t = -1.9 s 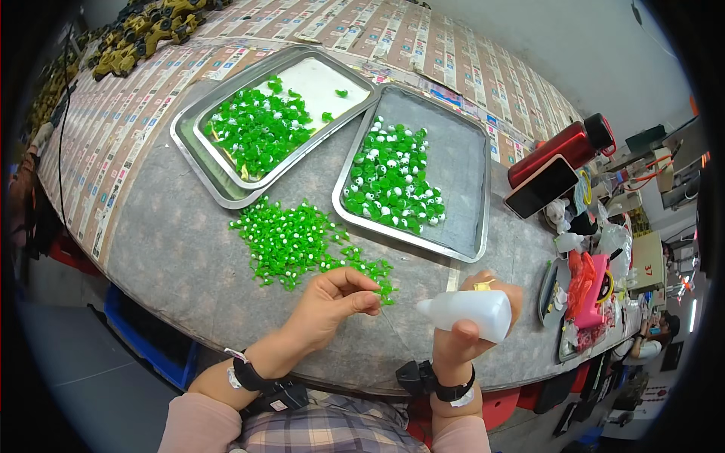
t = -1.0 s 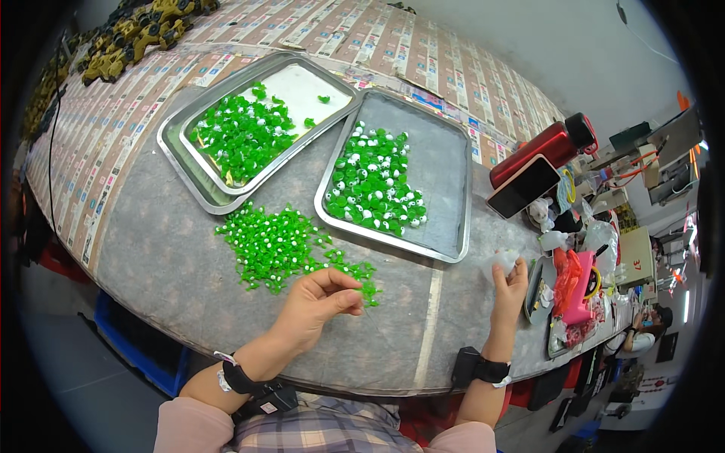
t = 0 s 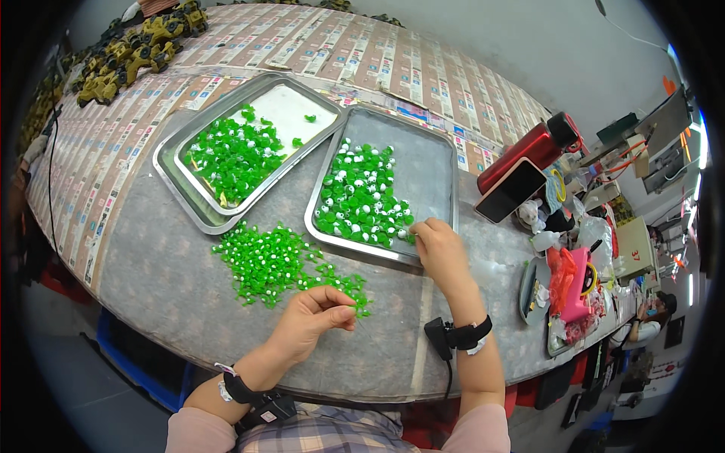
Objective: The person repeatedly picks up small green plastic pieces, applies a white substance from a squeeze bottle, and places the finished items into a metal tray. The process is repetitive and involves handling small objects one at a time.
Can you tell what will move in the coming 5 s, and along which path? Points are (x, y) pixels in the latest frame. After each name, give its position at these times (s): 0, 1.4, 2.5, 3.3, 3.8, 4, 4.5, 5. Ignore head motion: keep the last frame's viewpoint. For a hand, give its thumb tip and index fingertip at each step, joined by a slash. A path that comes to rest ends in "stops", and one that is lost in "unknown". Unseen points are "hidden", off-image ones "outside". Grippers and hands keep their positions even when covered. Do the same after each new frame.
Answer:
white squeeze bottle: (487, 273) (487, 273) (487, 273) (487, 273) (487, 273) (487, 273) (488, 271) (489, 293)
small green plastic piece: (355, 307) (352, 305) (355, 309) (280, 203) hidden hidden hidden hidden
green and white round plastic piece: (410, 237) (362, 305) (362, 308) (288, 200) hidden hidden hidden hidden
small green plastic piece: hidden hidden hidden hidden hidden (375, 323) (368, 312) (351, 306)
left hand: (348, 309)/(352, 305) (344, 307)/(347, 302) (351, 315)/(350, 307) (278, 214)/(269, 195) (345, 309)/(360, 292) (359, 328)/(374, 315) (359, 314)/(369, 307) (344, 305)/(345, 302)
right hand: (422, 238)/(418, 234) (368, 315)/(363, 295) (368, 314)/(368, 297) (389, 280)/(390, 270) (373, 295)/(378, 288) (373, 329)/(371, 321) (483, 275)/(504, 259) (485, 316)/(503, 276)

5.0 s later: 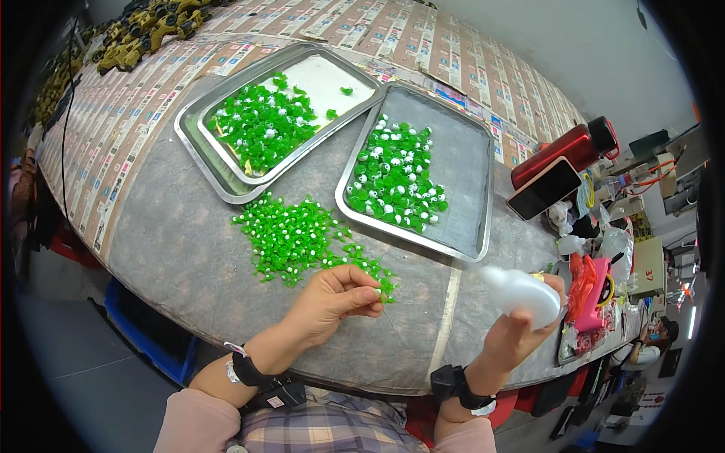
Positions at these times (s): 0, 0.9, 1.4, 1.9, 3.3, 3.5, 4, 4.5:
white squeeze bottle: (526, 294) (461, 310) (480, 316) (462, 308) hidden (506, 268) stops
green and white round plastic piece: hidden hidden hidden hidden (441, 242) (392, 287) (401, 286) (390, 289)
right hand: (523, 319)/(540, 278) (438, 327)/(478, 290) (482, 332)/(493, 302) (452, 324)/(480, 289) (442, 251)/(445, 239) (402, 291)/(398, 278) (403, 296)/(406, 277) (393, 298)/(398, 281)

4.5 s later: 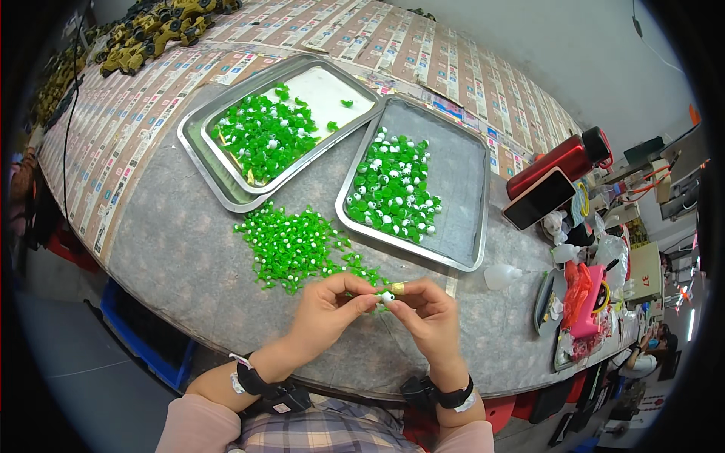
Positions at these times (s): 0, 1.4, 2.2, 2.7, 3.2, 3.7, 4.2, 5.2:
white squeeze bottle: (500, 276) (500, 276) (518, 274) (479, 317) (452, 315) (460, 314) (457, 315) (502, 280)
left hand: (373, 299)/(374, 294) (380, 306)/(395, 288) (369, 297)/(378, 288) (370, 299)/(373, 295) (369, 300)/(373, 298) (369, 297)/(373, 298) (370, 301)/(372, 292) (367, 297)/(367, 288)
right hand: (391, 306)/(396, 289) (397, 298)/(399, 292) (511, 273)/(516, 261) (472, 345)/(500, 296) (418, 336)/(466, 297) (434, 332)/(477, 296) (430, 332)/(466, 297) (500, 263)/(515, 248)

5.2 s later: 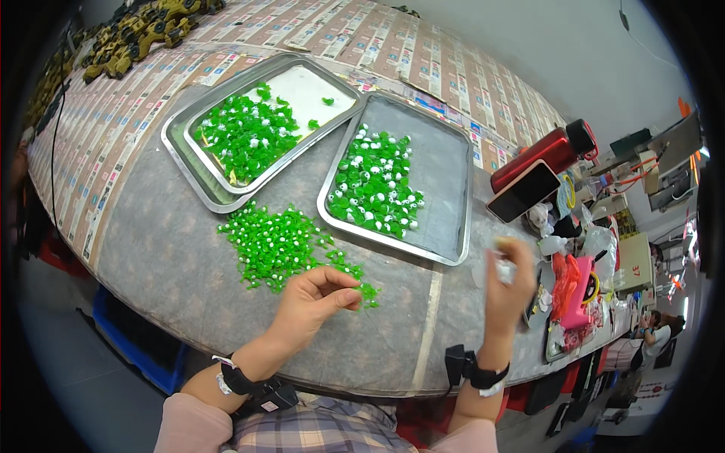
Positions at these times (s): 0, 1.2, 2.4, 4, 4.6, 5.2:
white squeeze bottle: (487, 272) (487, 272) (487, 272) (487, 272) (500, 285) (438, 306)
small green plastic piece: (360, 289) (368, 297) (372, 306) hidden hidden hidden
small green plastic piece: hidden hidden hidden (376, 304) (365, 293) (364, 294)
left hand: (354, 293)/(354, 285) (356, 299)/(361, 293) (366, 310)/(364, 301) (367, 311)/(373, 297) (354, 293)/(361, 288) (356, 292)/(359, 293)
right hand: (488, 257)/(503, 241) (382, 312)/(383, 292) (385, 307)/(382, 289) (506, 287)/(521, 278) (497, 301)/(516, 267) (408, 329)/(455, 281)

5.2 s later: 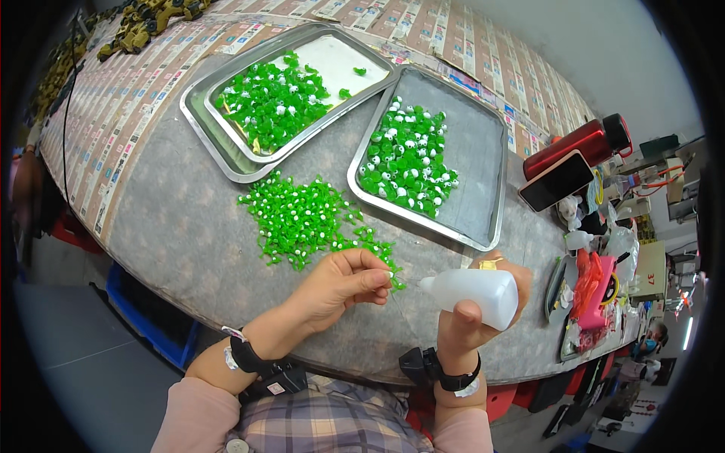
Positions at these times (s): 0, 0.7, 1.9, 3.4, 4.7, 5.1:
white squeeze bottle: (475, 294) (477, 289) (537, 243) (526, 259) stops
small green plastic piece: (391, 275) (389, 273) (384, 268) (386, 268) (397, 255) (396, 263)
green and white round plastic piece: hidden hidden hidden (415, 253) (405, 257) (404, 263)
left hand: (383, 273)/(385, 274) (380, 269)/(384, 275) (378, 271)/(378, 263) (376, 268)/(381, 264) (388, 255)/(389, 251) (391, 270)/(391, 261)
right hand: (441, 318)/(491, 268) (448, 312)/(497, 262) (534, 245)/(548, 235) (420, 259)/(417, 242) (410, 268)/(414, 253) (409, 269)/(404, 251)

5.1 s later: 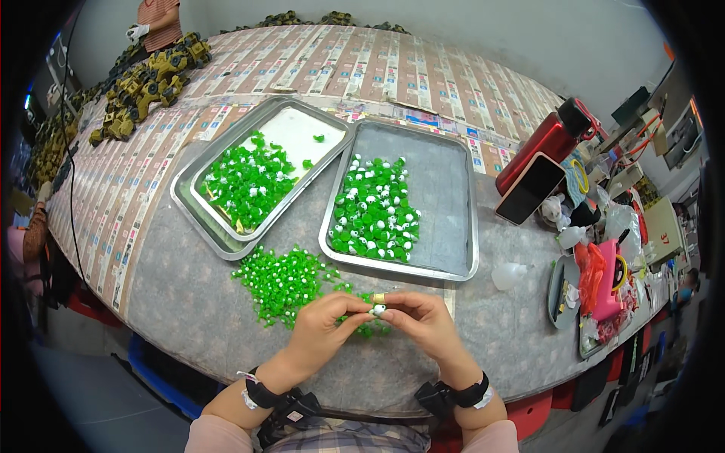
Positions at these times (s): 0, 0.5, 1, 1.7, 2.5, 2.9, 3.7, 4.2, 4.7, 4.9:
white squeeze bottle: (509, 276) (509, 276) (509, 276) (509, 276) (524, 273) (462, 309) (451, 312) (455, 314) (465, 313) (513, 256)
small green plastic piece: (372, 310) (298, 211) hidden hidden hidden hidden hidden hidden hidden hidden
green and white round plastic piece: (379, 309) (305, 207) hidden hidden hidden hidden hidden hidden hidden hidden
small green plastic piece: hidden hidden (381, 324) (380, 321) (377, 309) stops
left hand: (368, 317)/(366, 309) (297, 222)/(295, 214) (356, 287)/(360, 277) (374, 316)/(386, 316) (365, 307)/(374, 301) (368, 308)/(376, 304) (369, 307)/(377, 309) (371, 310)/(376, 304) stops
right hand: (385, 313)/(379, 298) (400, 296)/(401, 267) (390, 330)/(393, 319) (389, 325)/(393, 312) (516, 284)/(528, 258) (461, 329)/(492, 282) (444, 333)/(479, 287) (456, 333)/(481, 296) (463, 326)/(495, 283) (513, 262)/(529, 248)

